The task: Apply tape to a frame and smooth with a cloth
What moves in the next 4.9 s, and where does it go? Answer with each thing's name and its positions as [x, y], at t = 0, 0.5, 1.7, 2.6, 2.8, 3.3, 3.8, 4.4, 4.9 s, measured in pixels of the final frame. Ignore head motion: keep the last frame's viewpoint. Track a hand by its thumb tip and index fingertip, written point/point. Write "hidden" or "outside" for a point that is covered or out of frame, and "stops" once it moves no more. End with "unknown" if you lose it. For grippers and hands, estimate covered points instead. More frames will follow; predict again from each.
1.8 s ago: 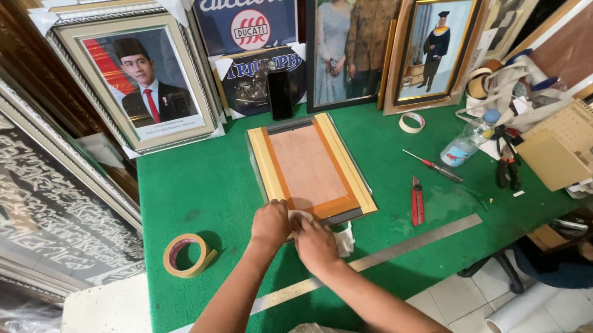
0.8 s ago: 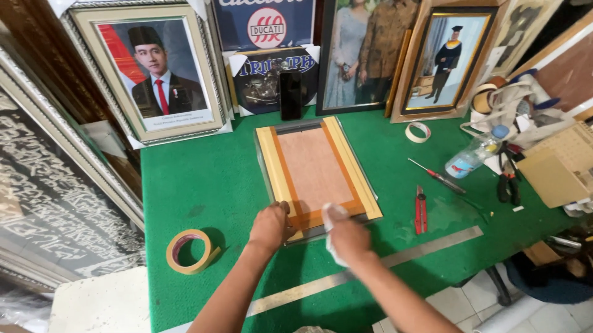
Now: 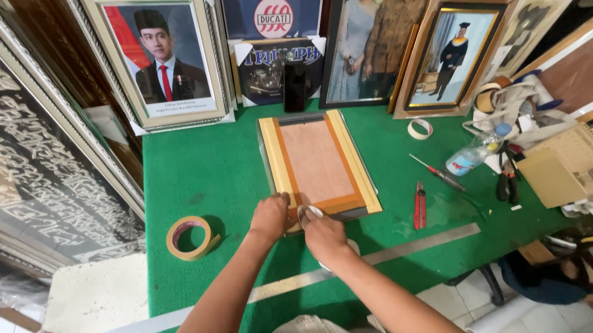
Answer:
white cloth: [334, 244] [358, 240] [391, 246] stops
red utility knife: [420, 205] [420, 205] [423, 203] [328, 215] [328, 215] [335, 224] [332, 225] [330, 231] [329, 224]
left hand: [294, 221]/[287, 206] [295, 223]/[287, 207] [297, 223]/[291, 203] [301, 218]/[299, 196] [302, 218]/[298, 196] [300, 219]/[296, 197] [299, 221]/[294, 200] [299, 217]/[294, 196] [295, 220]/[288, 200]
right hand: [308, 221]/[301, 216] [354, 227]/[342, 206] [412, 206]/[433, 195] [324, 222]/[317, 204] [323, 223]/[316, 205] [330, 236]/[321, 219] [327, 234]/[318, 215] [327, 239]/[316, 223] [325, 233]/[319, 215]

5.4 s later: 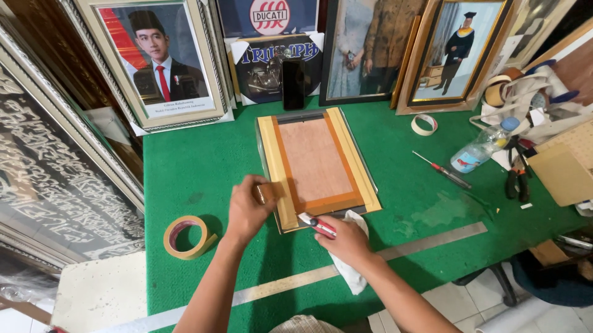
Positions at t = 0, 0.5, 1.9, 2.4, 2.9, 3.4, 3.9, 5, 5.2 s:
white cloth: [350, 263] [396, 232] [432, 208] stops
red utility knife: [320, 226] [412, 188] [397, 187] stops
large tan tape roll: [186, 238] [186, 238] [316, 243] [278, 237] [267, 225] [254, 228] stops
small brown tape roll: [264, 193] [246, 189] stops
left hand: [275, 204]/[265, 185] [295, 229]/[292, 209] [329, 244]/[316, 242] [305, 231]/[281, 228] [297, 219]/[272, 212] [289, 218]/[275, 214] [289, 218]/[280, 216] [284, 216]/[281, 216] [281, 215]/[282, 217]
right hand: [317, 239]/[315, 221] [406, 205]/[413, 192] [328, 229]/[325, 223] [365, 203]/[364, 196] [365, 203]/[366, 198] stops

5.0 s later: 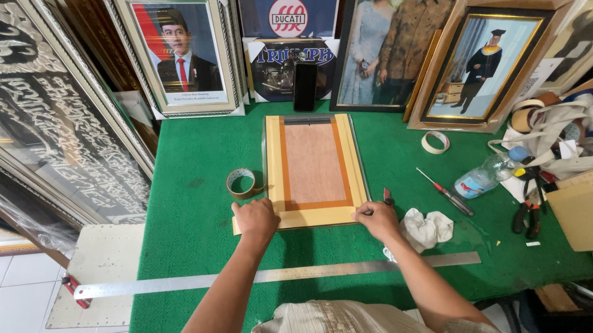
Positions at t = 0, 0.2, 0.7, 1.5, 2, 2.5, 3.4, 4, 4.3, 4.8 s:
white cloth: [423, 229] [423, 229] [423, 229] [423, 229] [423, 229] [423, 229] [312, 217] [302, 214] [322, 215] [326, 218]
right hand: [353, 218]/[356, 214] [353, 218]/[356, 214] [352, 217]/[355, 214] [353, 217]/[354, 215] [353, 218]/[355, 214] [373, 220]/[375, 208] [305, 249]/[299, 220] [297, 239]/[292, 213] [312, 236]/[312, 216] [325, 234]/[317, 212]

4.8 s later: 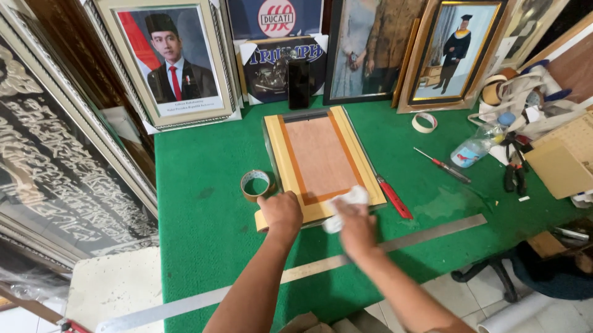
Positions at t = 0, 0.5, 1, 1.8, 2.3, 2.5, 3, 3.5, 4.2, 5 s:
white cloth: [346, 205] [363, 207] [341, 214] [327, 205] [371, 201] [375, 209] [370, 236] stops
red utility knife: [394, 198] [394, 198] [394, 198] [394, 198] [394, 198] [394, 198] [390, 193] [314, 222] [311, 223] [317, 239]
right hand: [348, 221]/[336, 202] [367, 225]/[351, 209] [339, 229]/[326, 212] [328, 228]/[312, 219] [371, 215]/[358, 195] [371, 222]/[363, 200] [389, 202]/[401, 193] [312, 232]/[318, 233] [311, 231]/[317, 232] [319, 245]/[325, 251]

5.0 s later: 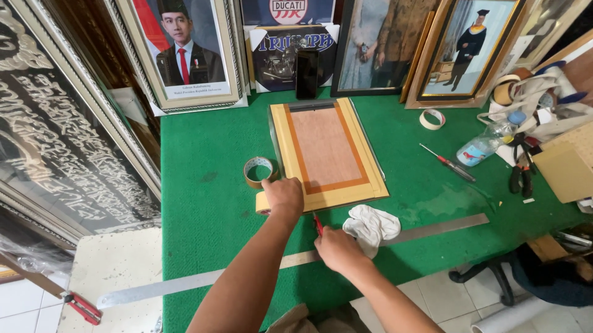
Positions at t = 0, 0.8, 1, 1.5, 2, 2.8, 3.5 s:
picture frame with taped plywood back: [327, 152] [327, 152] [327, 152] [327, 152] [325, 154] [350, 136] [368, 110]
white cloth: [371, 228] [393, 237] [408, 253] [486, 220] stops
red utility knife: [319, 227] [352, 221] [392, 203] [451, 171] [502, 179] stops
large tan tape roll: [263, 202] [254, 238] [253, 238] [251, 238] [251, 238] hidden hidden
left hand: [292, 200]/[292, 193] [277, 245]/[265, 221] [272, 243]/[257, 221] [300, 211]/[280, 200] [305, 192]/[283, 192] [344, 144]/[318, 129] [425, 61]/[452, 37]
right hand: [320, 236]/[326, 242] [348, 218]/[352, 216] [381, 200]/[383, 203] [421, 177]/[427, 182] [367, 177]/[375, 171] [371, 173]/[380, 165] [405, 132]/[418, 136]

